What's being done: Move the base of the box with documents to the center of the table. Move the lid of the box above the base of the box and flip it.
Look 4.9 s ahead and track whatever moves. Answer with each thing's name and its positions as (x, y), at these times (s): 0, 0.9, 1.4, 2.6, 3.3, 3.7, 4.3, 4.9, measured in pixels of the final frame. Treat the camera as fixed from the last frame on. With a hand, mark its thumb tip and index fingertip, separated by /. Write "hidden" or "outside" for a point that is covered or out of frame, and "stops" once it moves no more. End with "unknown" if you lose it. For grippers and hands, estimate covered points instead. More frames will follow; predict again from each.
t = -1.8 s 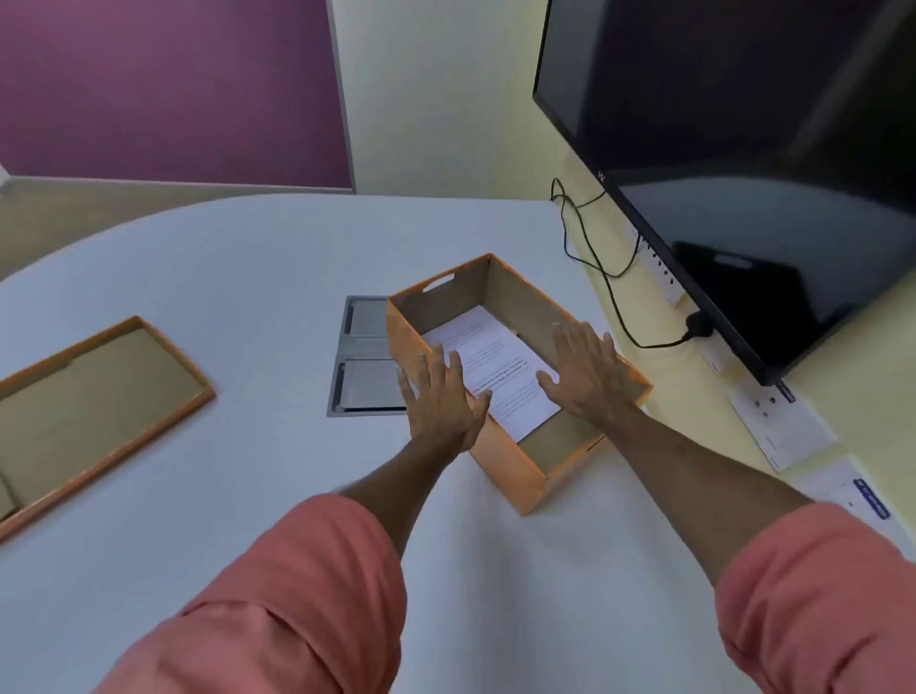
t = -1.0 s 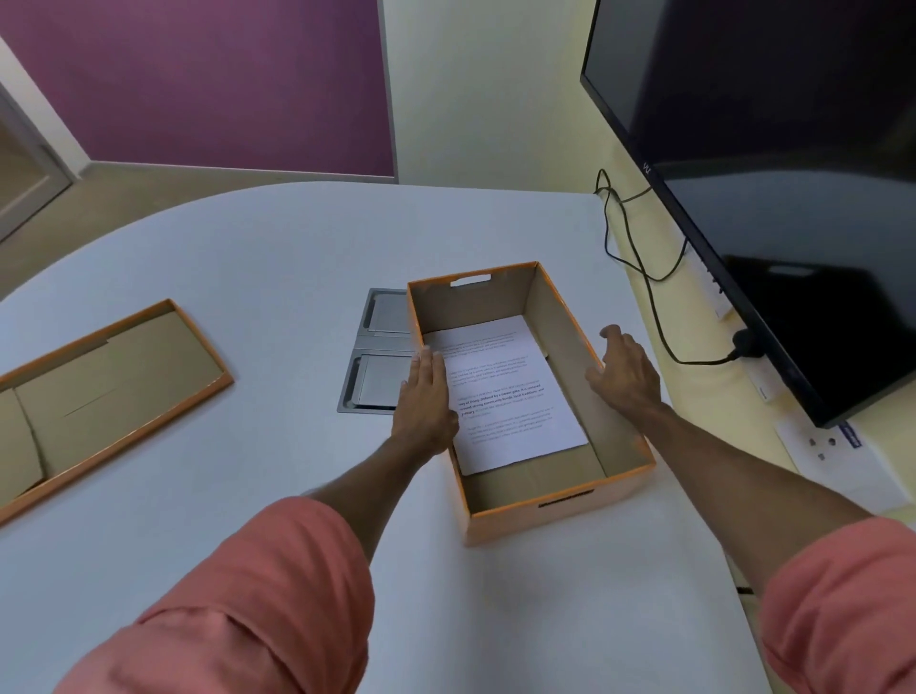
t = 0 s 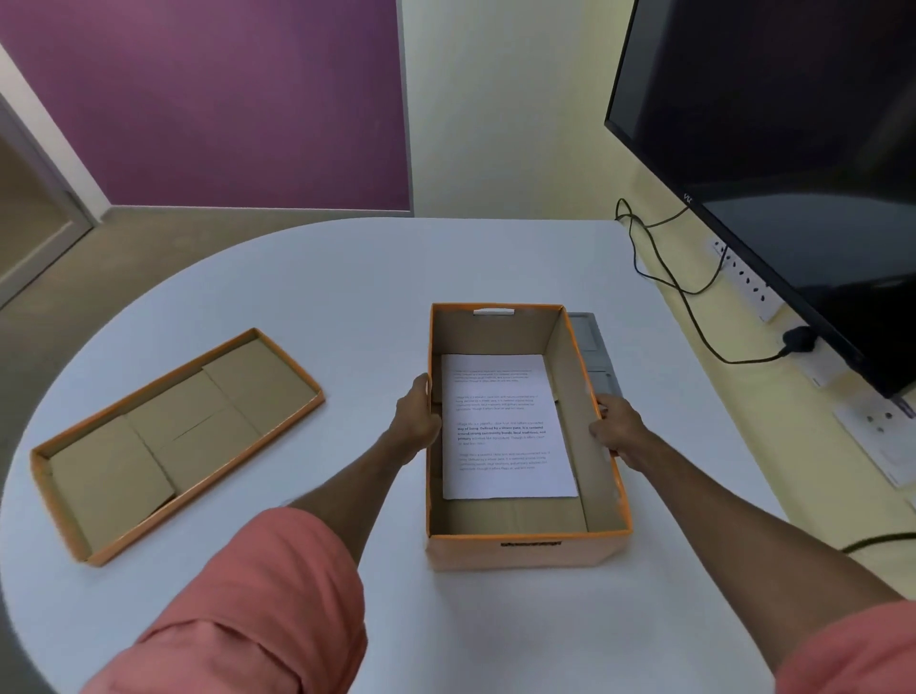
orange cardboard box base with documents: (521, 432) (498, 512) (499, 473) stops
orange cardboard box lid: (179, 436) (179, 436) (179, 436) (179, 436) (197, 436) (223, 448) (242, 448) (244, 423)
left hand: (431, 420)/(433, 382) (396, 514)/(389, 457) (376, 479)/(352, 442) (124, 452)/(118, 418) (175, 464)/(177, 434) (216, 474)/(212, 444) (155, 450)/(160, 427) (142, 434)/(157, 415)
right hand: (601, 435)/(587, 423) (574, 529)/(564, 494) (500, 479)/(537, 439) (173, 443)/(219, 403) (171, 489)/(209, 440) (239, 487)/(249, 437) (275, 443)/(315, 427) (309, 423)/(316, 396)

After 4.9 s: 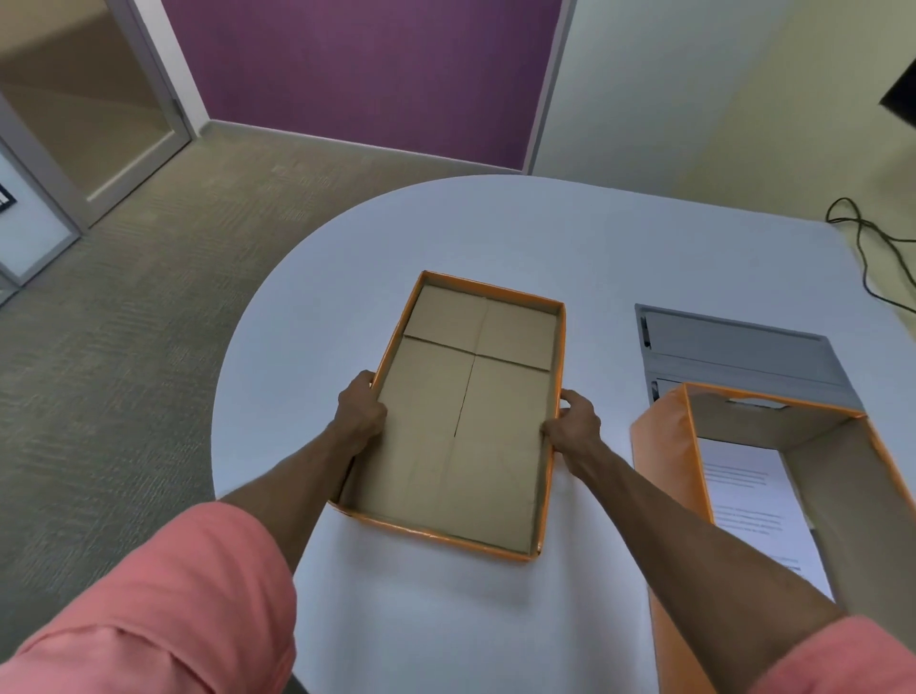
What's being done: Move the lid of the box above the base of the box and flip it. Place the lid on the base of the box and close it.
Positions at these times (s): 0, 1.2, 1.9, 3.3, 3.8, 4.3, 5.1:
orange cardboard box lid: (461, 408) (737, 484) outside (894, 457) (851, 537) (831, 541) (854, 606)
left hand: (374, 408)/(381, 387) (696, 440)/(671, 418) outside (750, 393)/(723, 405) (718, 484)/(724, 499) (717, 501)/(707, 504) (774, 570)/(733, 551)
right hand: (558, 428)/(554, 394) (841, 522)/(820, 496) outside outside outside outside outside

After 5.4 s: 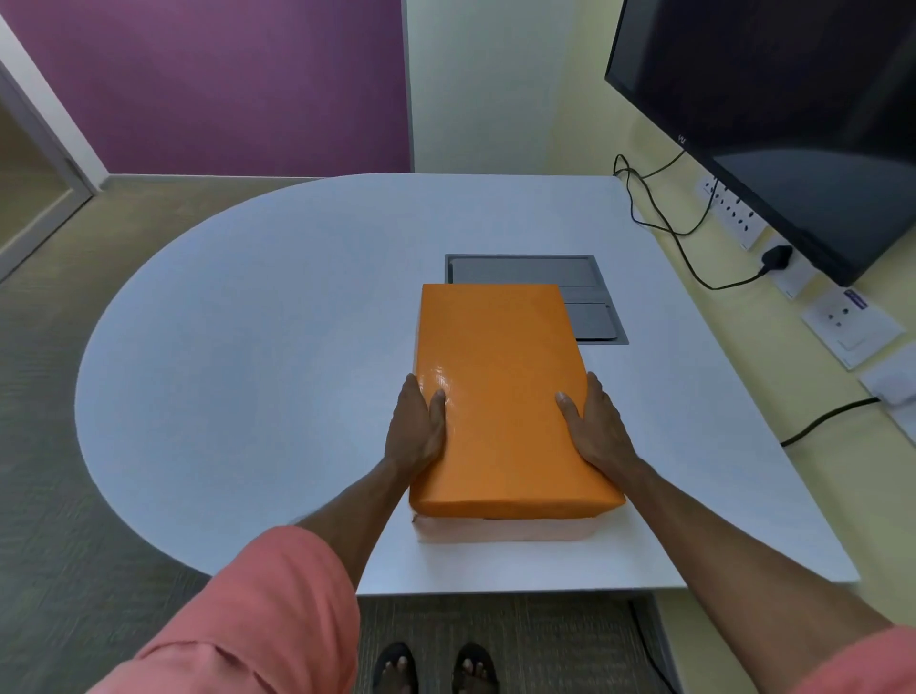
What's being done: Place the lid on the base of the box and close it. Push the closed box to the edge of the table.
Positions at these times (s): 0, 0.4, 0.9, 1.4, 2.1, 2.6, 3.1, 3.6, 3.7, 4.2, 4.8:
orange cardboard box base with documents: (508, 527) (508, 527) (508, 527) (508, 527) (508, 527) (497, 527) (496, 518) (608, 512) (646, 518) (761, 548) (806, 563)
orange cardboard box lid: (505, 396) (502, 396) (504, 397) (504, 401) (505, 401) (506, 400) (512, 390) (609, 384) (639, 390) (724, 418) (763, 430)
left hand: (444, 390)/(430, 379) (440, 394)/(426, 380) (453, 372)/(427, 350) (485, 344)/(466, 317) (472, 338)/(457, 315) (447, 392)/(416, 373) (454, 377)/(428, 358) (554, 372)/(519, 354) (579, 377)/(542, 359) (669, 403)/(624, 387) (717, 414)/(667, 399)
right hand: (560, 392)/(589, 373) (558, 400)/(588, 378) (543, 381)/(576, 353) (495, 341)/(517, 313) (499, 343)/(522, 313) (541, 381)/(581, 384) (558, 381)/(580, 380) (663, 376)/(676, 375) (689, 379)/(699, 377) (777, 404)/(778, 402) (819, 413)/(816, 407)

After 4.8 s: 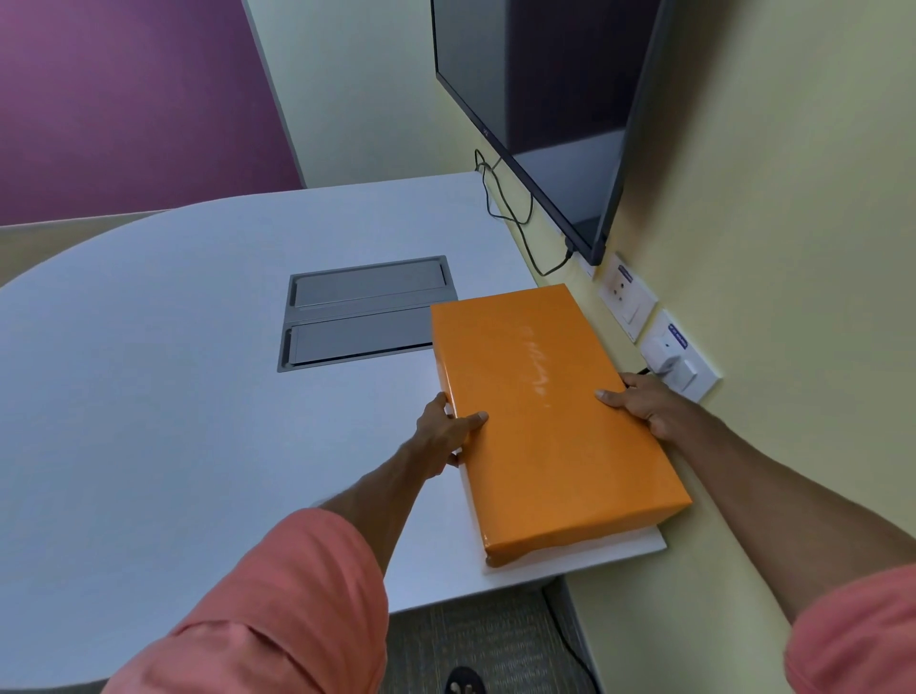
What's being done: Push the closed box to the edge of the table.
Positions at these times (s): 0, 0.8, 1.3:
orange cardboard box base with documents: (565, 551) (571, 549) (510, 532)
left hand: (489, 411)/(458, 400) (494, 413)/(461, 402) (441, 386)/(396, 358)
right hand: (591, 392)/(603, 385) (596, 395)/(612, 379) (547, 364)/(573, 346)

